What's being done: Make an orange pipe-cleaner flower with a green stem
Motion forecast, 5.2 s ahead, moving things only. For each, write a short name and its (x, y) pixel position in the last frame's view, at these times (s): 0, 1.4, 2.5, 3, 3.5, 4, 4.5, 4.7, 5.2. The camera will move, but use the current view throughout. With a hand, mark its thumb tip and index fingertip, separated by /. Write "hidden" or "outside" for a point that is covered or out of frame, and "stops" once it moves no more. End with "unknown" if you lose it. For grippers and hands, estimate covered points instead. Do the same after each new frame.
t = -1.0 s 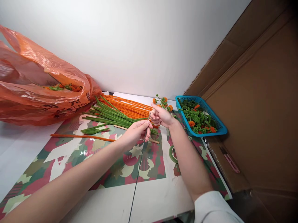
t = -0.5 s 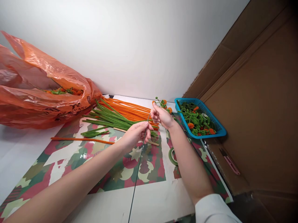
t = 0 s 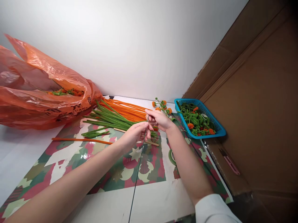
thin green wire stem: (139, 167) (136, 166) (147, 162) (157, 139) (188, 158) (198, 149) hidden hidden hidden
left hand: (151, 123)/(151, 130) (151, 123)/(146, 132) (128, 105)/(129, 106) (109, 103)/(107, 101) (125, 106)/(125, 103) (129, 110)/(124, 105) (114, 128)/(111, 125) (108, 136)/(110, 135) (113, 139)/(112, 137)
right hand: (142, 107)/(151, 120) (139, 118)/(148, 126) (134, 118)/(137, 127) (142, 137)/(146, 138) (196, 163)/(189, 165) (205, 165)/(201, 163) (183, 162)/(178, 163) (147, 149)/(143, 149) (141, 140)/(139, 141)

